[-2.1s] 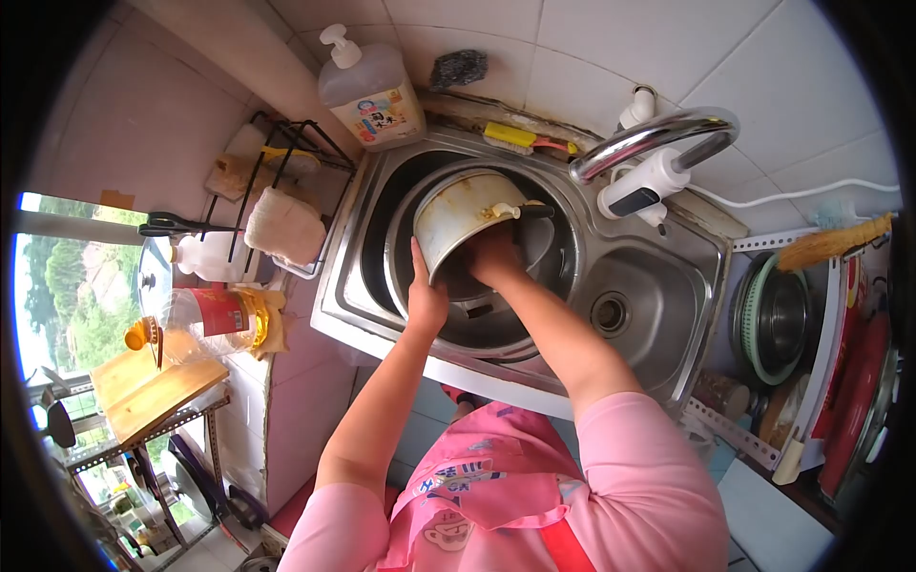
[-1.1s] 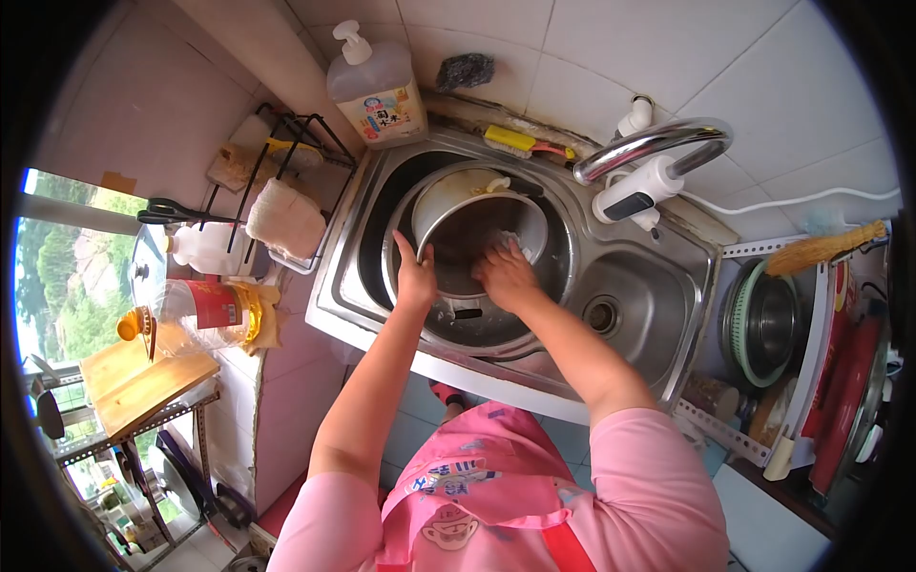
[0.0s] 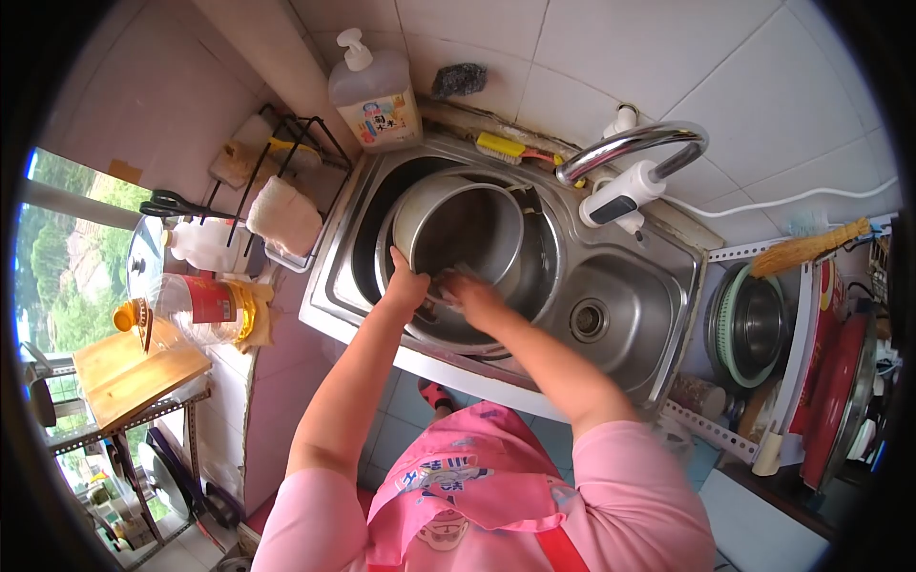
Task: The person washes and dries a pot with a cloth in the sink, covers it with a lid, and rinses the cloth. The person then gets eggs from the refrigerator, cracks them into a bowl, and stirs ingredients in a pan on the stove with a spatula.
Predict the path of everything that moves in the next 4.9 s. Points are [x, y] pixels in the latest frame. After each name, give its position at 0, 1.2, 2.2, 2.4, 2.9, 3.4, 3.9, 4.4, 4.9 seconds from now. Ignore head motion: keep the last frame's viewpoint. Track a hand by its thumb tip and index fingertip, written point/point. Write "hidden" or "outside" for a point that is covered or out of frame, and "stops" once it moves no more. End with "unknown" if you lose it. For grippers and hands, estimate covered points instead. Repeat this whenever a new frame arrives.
aluminum pot with black handles: [458, 235] [454, 248] [469, 235] [477, 235] [465, 229] [457, 247] [467, 265] [475, 263] [478, 245]
white dishcloth: [448, 285] hidden hidden hidden hidden [476, 259] [449, 217] [453, 243] [457, 271]
left hand: [425, 276]/[391, 251] [428, 296]/[401, 274] [436, 287]/[406, 246] [437, 284]/[412, 243] [437, 285]/[404, 250] [441, 299]/[407, 273] [444, 317]/[450, 316] [440, 312]/[418, 275] [447, 283]/[425, 255]
right hand: [458, 294]/[445, 284] [468, 259]/[468, 250] [476, 250]/[472, 234] [461, 248]/[458, 226] [434, 259]/[428, 253] [492, 264]/[490, 260] [449, 207]/[450, 207] [443, 286]/[445, 263] [464, 263]/[462, 258]

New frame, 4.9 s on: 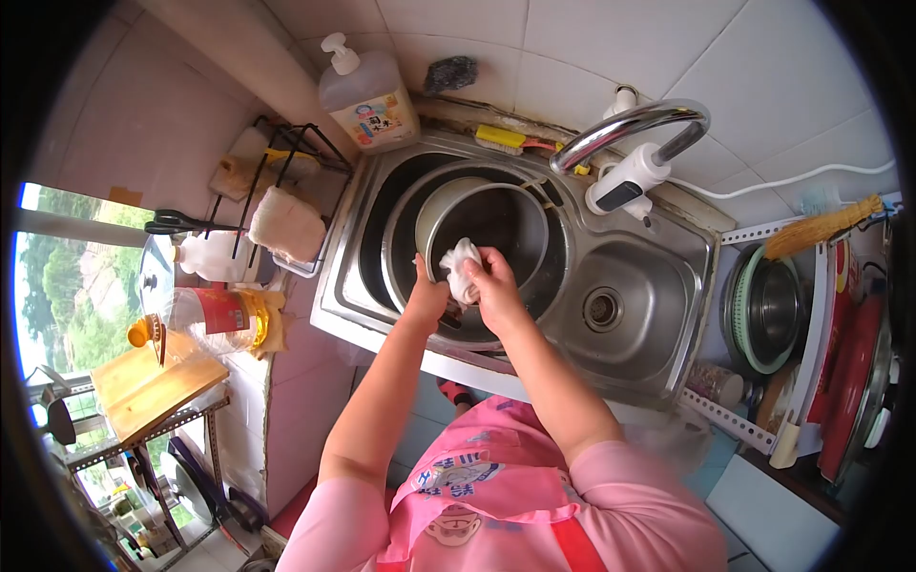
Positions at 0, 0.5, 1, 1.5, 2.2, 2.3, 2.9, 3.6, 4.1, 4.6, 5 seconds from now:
aluminum pot with black handles: [482, 240] [479, 254] [445, 232] [434, 220] [392, 226] [389, 229] [389, 250] [453, 245] [515, 237] [514, 242] [506, 242]
white dishcloth: [461, 269] [472, 206] [521, 267] [525, 267] [533, 268] [558, 261] [524, 253] [611, 275] [622, 264] [634, 264] [641, 270]
left hand: [453, 280]/[430, 254] [442, 291]/[418, 259] [421, 294]/[379, 254] [402, 274]/[346, 247] [386, 302]/[389, 280] [385, 307]/[392, 287] [397, 326]/[414, 317] [434, 311]/[450, 308] [485, 298]/[502, 301] [488, 302]/[508, 307] [484, 305]/[509, 311]
right hand: [467, 260]/[465, 255] [487, 199]/[484, 188] [525, 264]/[525, 253] [503, 278]/[494, 259] [555, 260]/[543, 228] [624, 244]/[574, 219] [529, 225]/[523, 217] [603, 263]/[634, 240] [618, 267]/[636, 231] [629, 248]/[631, 234] [639, 254]/[640, 245]

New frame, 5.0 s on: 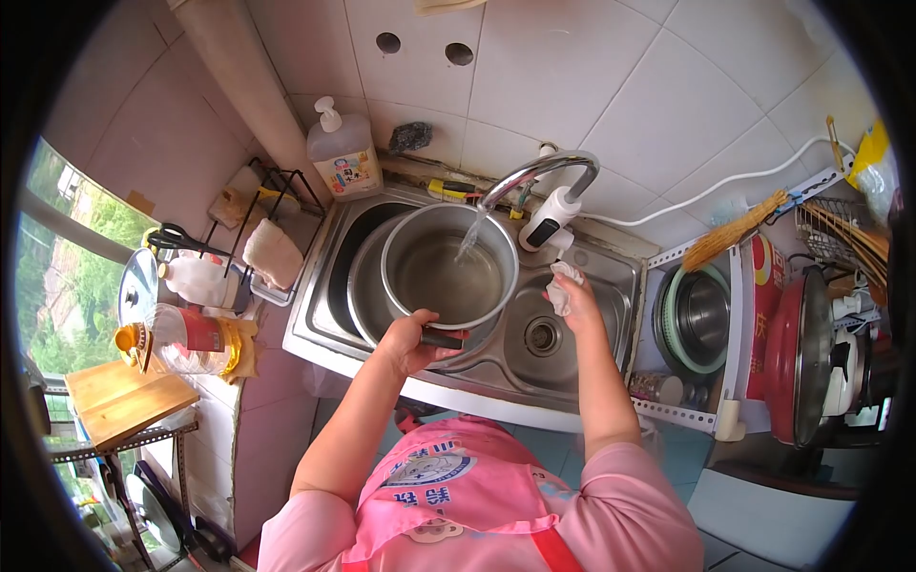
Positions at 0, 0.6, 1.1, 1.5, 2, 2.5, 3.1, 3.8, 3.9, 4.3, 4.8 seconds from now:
aluminum pot with black handles: [449, 266] [449, 264] [452, 263] [413, 291] [411, 266] [421, 284] [440, 294] [372, 249] [370, 250] [375, 260] [358, 278]
white dishcloth: [563, 287] [578, 277] [576, 278] [571, 339] [536, 344] [474, 328] [460, 281] [542, 275] [541, 279] [494, 267] [474, 265]
left hand: [434, 313]/[453, 319] [435, 310]/[453, 316] [434, 308]/[448, 311] [388, 342]/[403, 343] [390, 314]/[405, 317] [385, 327]/[399, 333] [387, 351]/[403, 339] [332, 307]/[336, 296] [330, 307]/[333, 295] [335, 318]/[336, 303] [325, 335]/[329, 323]
right hand: [559, 274]/[561, 268] [582, 262]/[578, 255] [584, 259]/[578, 251] [576, 320]/[567, 311] [536, 330]/[532, 321] [485, 318]/[481, 317] [476, 282]/[459, 271] [603, 270]/[553, 246] [585, 278]/[537, 259] [492, 253]/[503, 250] [468, 234]/[471, 235]

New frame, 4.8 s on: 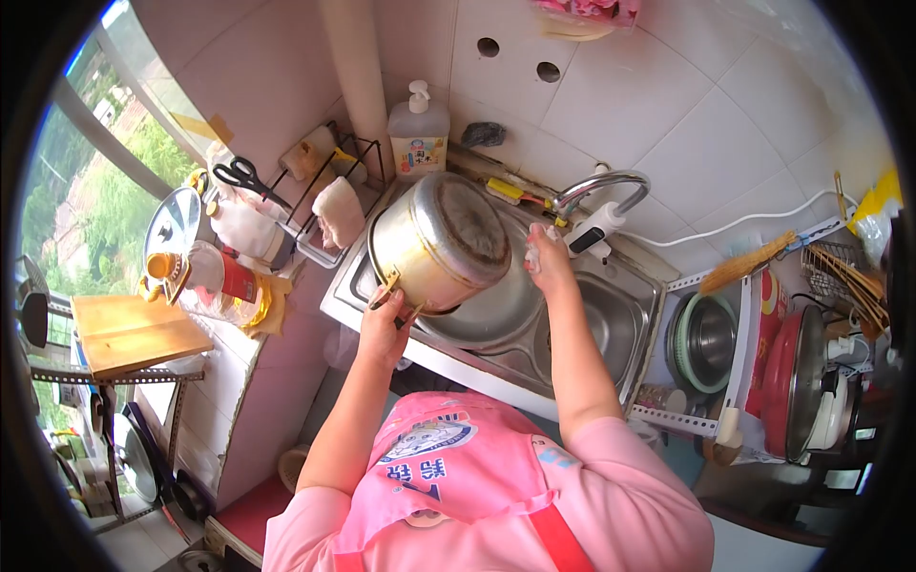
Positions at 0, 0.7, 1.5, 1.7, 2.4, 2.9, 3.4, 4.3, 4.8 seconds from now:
aluminum pot with black handles: [439, 243] [415, 252] [445, 279] [442, 283] [399, 286] [420, 277] [447, 234] [439, 249] [507, 305]
white dishcloth: [535, 253] [527, 254] [451, 249] [460, 228] [410, 225] [463, 183] [505, 247] [499, 261] [536, 268]
left hand: [397, 290]/[402, 280] [391, 294]/[391, 287] [426, 307]/[430, 294] [424, 310]/[428, 297] [406, 308]/[406, 292] [360, 303]/[365, 289] [396, 260]/[406, 252] [375, 283]/[381, 269] [409, 326]/[409, 310]
right hand: [536, 225]/[536, 227] [531, 228]/[533, 230] [465, 256]/[455, 227] [481, 208]/[471, 195] [419, 242]/[401, 214] [522, 201]/[498, 201] [490, 272]/[503, 237] [502, 257]/[502, 238] [543, 260]/[536, 251]

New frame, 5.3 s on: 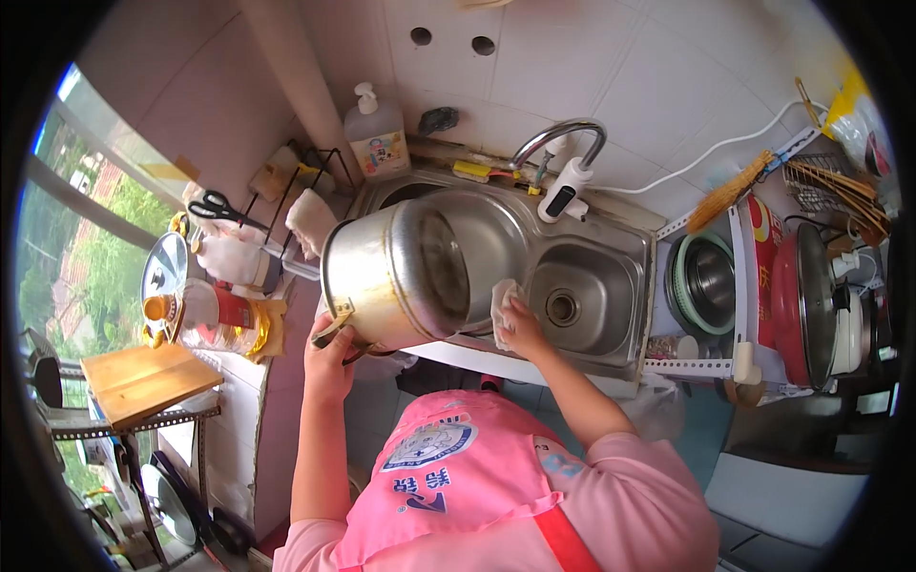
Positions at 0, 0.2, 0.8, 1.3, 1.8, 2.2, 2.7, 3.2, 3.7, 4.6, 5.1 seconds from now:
aluminum pot with black handles: [395, 276] [383, 293] [288, 440] [344, 521] [254, 502] [223, 494] [215, 482] stops
white dishcloth: [504, 312] [506, 318] [514, 328] stops
left hand: [351, 326]/[347, 310] [351, 344]/[350, 326] [327, 477]/[327, 472] [377, 553]/[378, 553] outside outside outside outside outside outside outside
right hand: [501, 327]/[503, 308] [505, 316]/[509, 296] [358, 398]/[364, 352] [376, 477]/[373, 473] [281, 498]/[272, 485] [244, 497]/[236, 482] [233, 484]/[229, 472] outside outside outside outside

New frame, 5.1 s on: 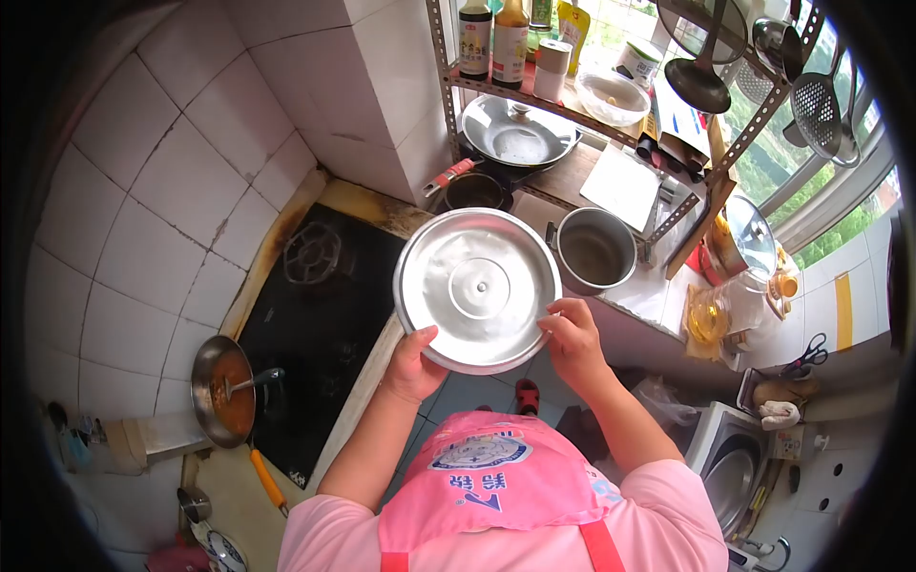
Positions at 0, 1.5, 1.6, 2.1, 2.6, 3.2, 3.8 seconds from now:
aluminum pot with black handles: [594, 249] [594, 249] [594, 249] [597, 248] [533, 292] [404, 519] outside
round metal lid with black knob: [478, 290] [597, 244] [595, 245] [597, 245] [531, 290] [404, 511] outside
left hand: [428, 324]/[449, 300] [558, 237]/[538, 226] [555, 238]/[537, 227] [557, 235]/[547, 230] [477, 308]/[464, 307] [397, 555]/[395, 558] outside
right hand: [554, 330]/[544, 321] [625, 264]/[625, 281] [622, 266]/[623, 284] [642, 246]/[642, 259] [577, 275]/[579, 272] [411, 490]/[406, 482] outside

